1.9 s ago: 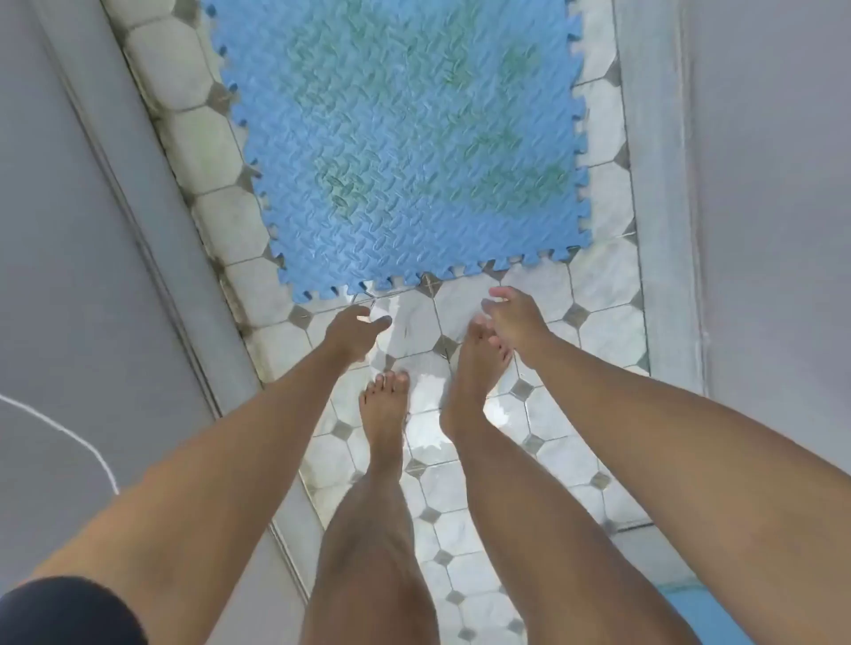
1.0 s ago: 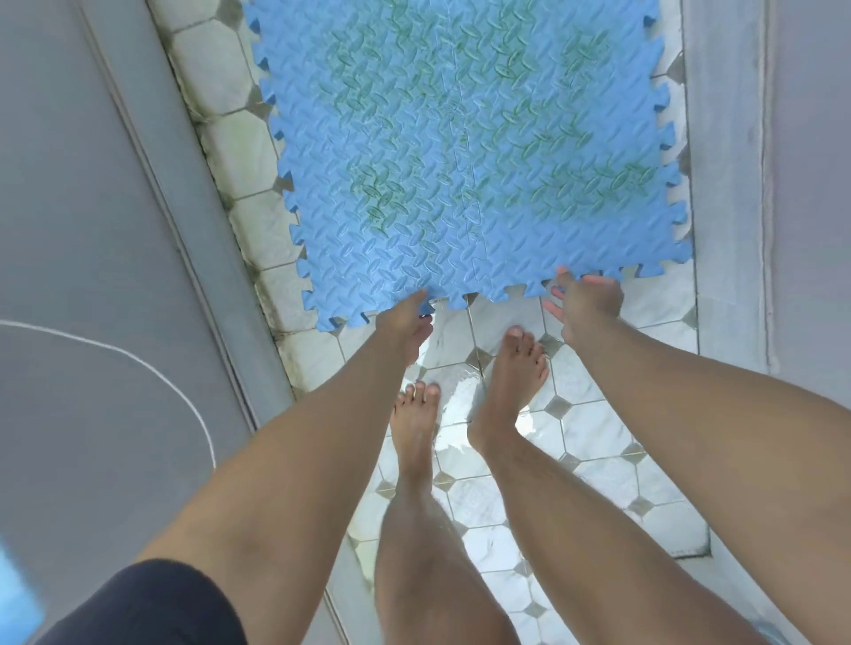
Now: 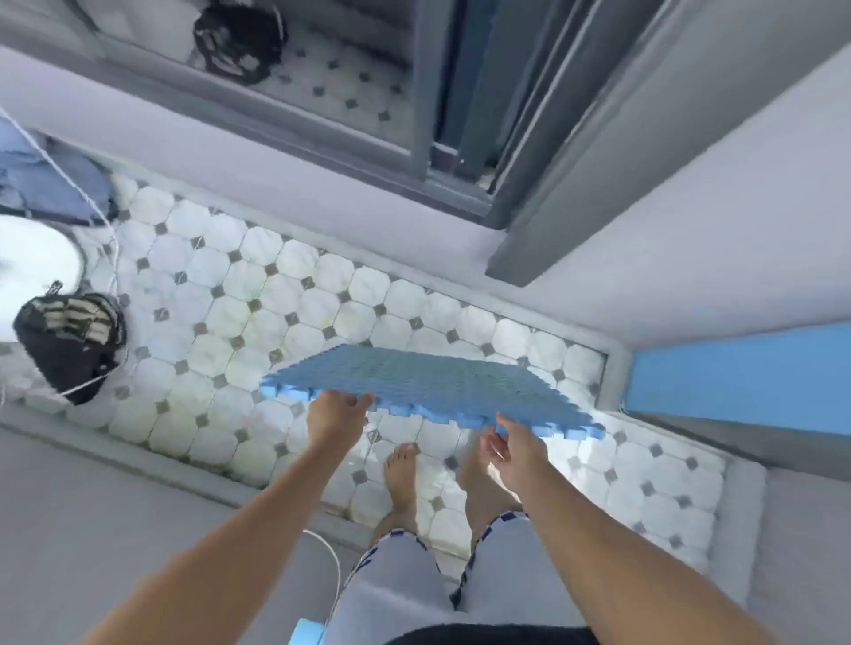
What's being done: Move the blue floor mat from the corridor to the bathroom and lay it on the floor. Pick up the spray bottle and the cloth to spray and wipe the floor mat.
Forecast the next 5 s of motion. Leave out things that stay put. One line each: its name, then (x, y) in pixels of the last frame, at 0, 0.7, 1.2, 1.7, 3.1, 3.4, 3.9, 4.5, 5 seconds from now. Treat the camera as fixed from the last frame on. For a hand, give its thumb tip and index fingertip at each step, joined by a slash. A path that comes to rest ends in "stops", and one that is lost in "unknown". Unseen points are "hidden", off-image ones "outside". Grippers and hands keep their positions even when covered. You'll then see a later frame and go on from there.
blue foam floor mat: (428, 382) (635, 546) (690, 569) (717, 567) (619, 515) stops
pink spray bottle: hidden outside outside outside outside outside outside (691, 486) (565, 419)
dark gray and yellow cloth: hidden outside outside outside outside outside outside outside (658, 566)
left hand: (367, 394)/(361, 427) (713, 530)/(707, 530) (822, 571)/(807, 557) (819, 569)/(805, 553) outside outside outside (836, 589)/(827, 582) (631, 470)/(622, 461)
right hand: (492, 420)/(497, 425) outside outside outside outside outside outside outside (678, 579)/(673, 570)

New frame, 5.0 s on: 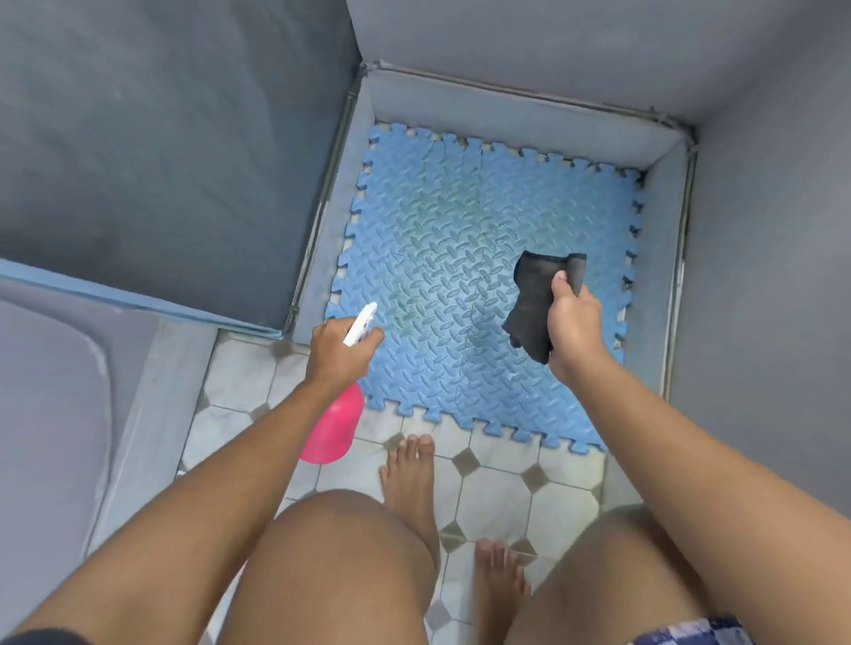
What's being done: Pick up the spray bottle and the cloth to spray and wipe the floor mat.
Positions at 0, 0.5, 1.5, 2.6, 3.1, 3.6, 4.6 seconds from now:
pink spray bottle: (334, 406) (314, 392) (327, 399) (310, 432) (319, 423) (310, 426) (311, 412)
dark gray and yellow cloth: (541, 301) (516, 235) (548, 252) (523, 251) (515, 255) (512, 257) (420, 265)
left hand: (376, 333)/(360, 353) (376, 333)/(345, 350) (411, 364)/(382, 375) (385, 369)/(354, 384) (396, 382)/(365, 390) (385, 360)/(362, 376) (345, 334)/(343, 352)
right hand: (557, 270)/(542, 277) (530, 214)/(520, 223) (563, 229)/(554, 234) (528, 233)/(521, 241) (519, 237)/(514, 246) (518, 237)/(512, 247) (436, 307)/(414, 278)

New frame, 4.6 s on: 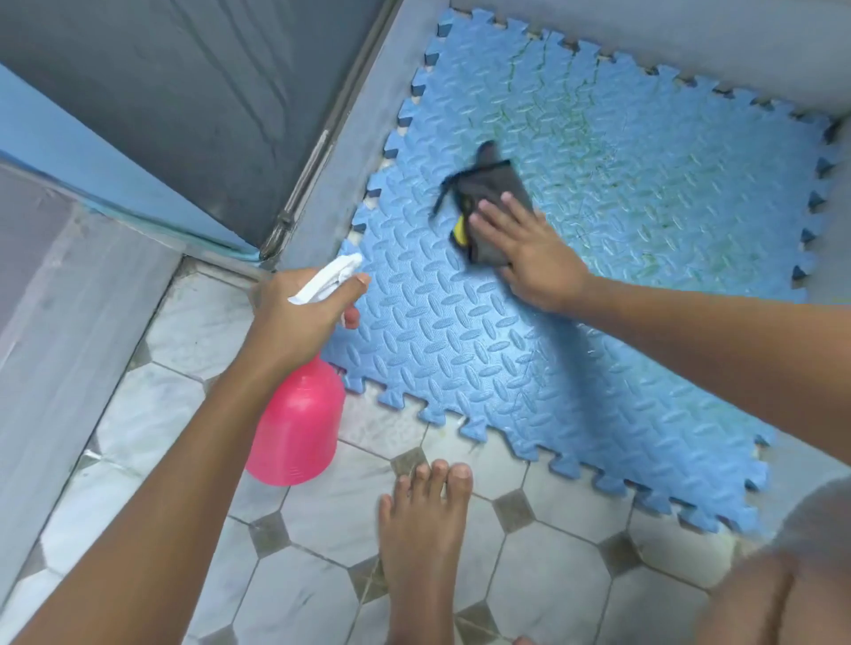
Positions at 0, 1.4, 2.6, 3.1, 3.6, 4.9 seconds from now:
pink spray bottle: (299, 399) (482, 350) (479, 370) (470, 352) (471, 351) (547, 224)
dark gray and yellow cloth: (487, 206) (810, 218) (801, 233) (610, 404) (754, 253) (781, 238)
left hand: (362, 274)/(355, 307) (646, 291)/(553, 288) (638, 400)/(575, 355) (625, 302)/(554, 288) (621, 295)/(553, 286) (698, 136)/(622, 158)
right hand: (501, 270)/(475, 223) (809, 234)/(789, 241) (757, 261)/(767, 267) (660, 479)/(659, 459) (701, 305)/(713, 302) (748, 240)/(774, 239)

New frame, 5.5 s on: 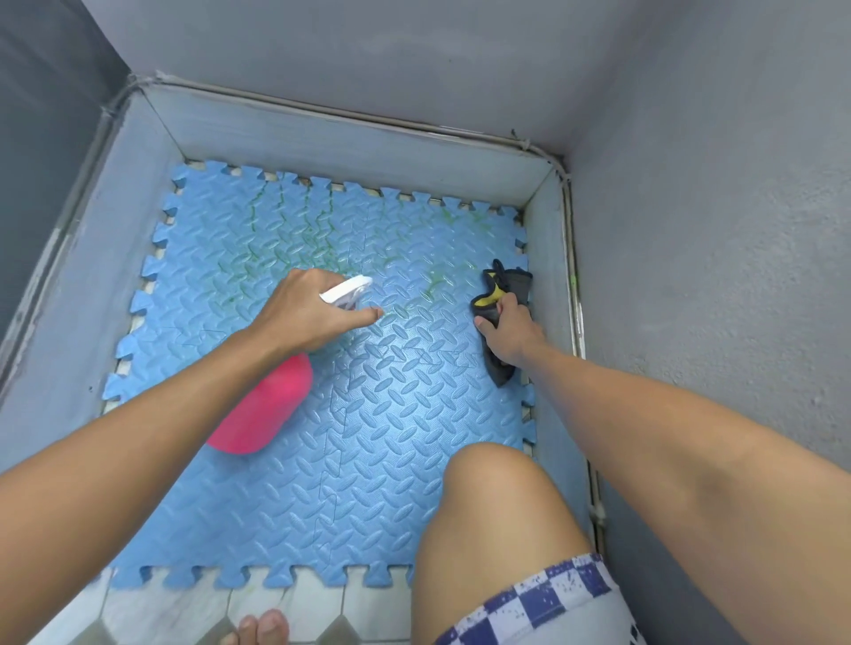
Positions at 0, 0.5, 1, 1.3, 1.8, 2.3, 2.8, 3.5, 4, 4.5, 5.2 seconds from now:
pink spray bottle: (270, 386) (260, 369) (266, 368) (251, 366) (198, 413) (168, 419) (162, 420) (159, 454) (155, 437) (128, 430) (100, 458)
dark gray and yellow cloth: (503, 309) (502, 235) (457, 211) (477, 213) (392, 309) (469, 217) (466, 214) (464, 215) (401, 234) (348, 213) (327, 209)
left hand: (381, 308)/(326, 318) (343, 270)/(306, 280) (363, 288)/(324, 294) (353, 281)/(305, 300) (301, 314)/(259, 330) (239, 288)/(198, 328) (210, 284)/(167, 328) (269, 342)/(216, 365) (225, 310)/(169, 346) (200, 301)/(155, 333) (158, 314)/(105, 365)
right hand: (478, 319)/(499, 313) (480, 255)/(495, 244) (464, 223)/(474, 208) (482, 223)/(493, 214) (412, 318)/(401, 304) (474, 228)/(483, 218) (473, 230)/(481, 218) (471, 230)/(480, 218) (401, 265)/(400, 248) (365, 232)/(363, 216) (308, 235)/(318, 225)

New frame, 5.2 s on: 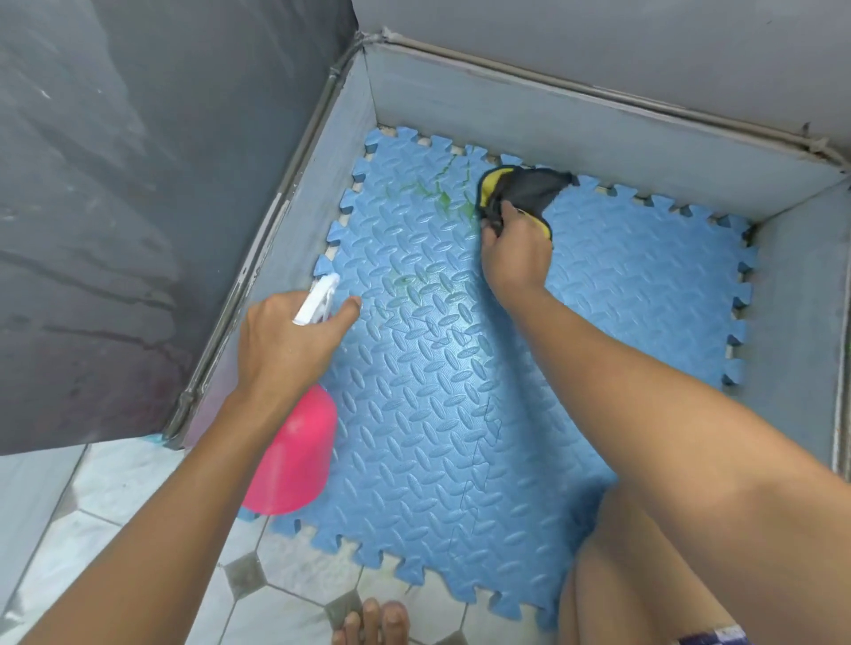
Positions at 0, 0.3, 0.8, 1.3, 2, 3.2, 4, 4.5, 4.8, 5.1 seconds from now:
pink spray bottle: (293, 430) (286, 408) (303, 401) (310, 337) (293, 351) (280, 371) (165, 527) (106, 461) (64, 505) (73, 501)
dark gray and yellow cloth: (521, 197) (357, 286) (429, 233) (540, 190) (439, 154) (412, 179) (384, 268) (311, 457) (307, 452) (303, 444)
left hand: (354, 294)/(306, 338) (309, 267)/(284, 314) (351, 264)/(311, 300) (380, 207)/(336, 242) (311, 218)/(288, 253) (287, 262)/(282, 290) (354, 585)/(341, 576) (331, 582)/(336, 575) (71, 531)/outside outside
right hand: (494, 224)/(504, 213) (381, 325)/(359, 300) (435, 277)/(427, 249) (563, 203)/(570, 200) (408, 170)/(432, 130) (425, 206)/(423, 179) (398, 270)/(399, 248) (332, 467)/(310, 426) (283, 490)/(302, 434) (299, 438)/(303, 421)

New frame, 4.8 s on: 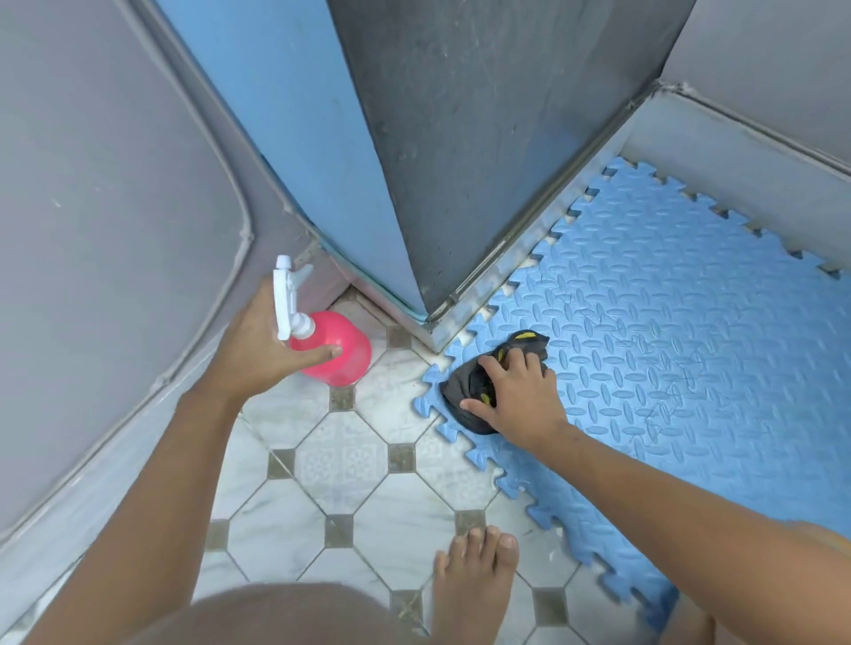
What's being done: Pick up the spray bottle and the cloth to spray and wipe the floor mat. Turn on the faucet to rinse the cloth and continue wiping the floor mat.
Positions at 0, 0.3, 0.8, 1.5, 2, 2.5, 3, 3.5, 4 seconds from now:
dark gray and yellow cloth: (489, 382) (498, 371) outside outside outside outside (675, 338) (683, 320) (612, 216)
left hand: (345, 355)/(324, 281) (399, 326)/(395, 265) unknown
right hand: (466, 401)/(486, 368) (500, 364)/(501, 355) outside outside outside outside (682, 332)/(687, 329) (670, 336)/(677, 310) (592, 234)/(600, 211)

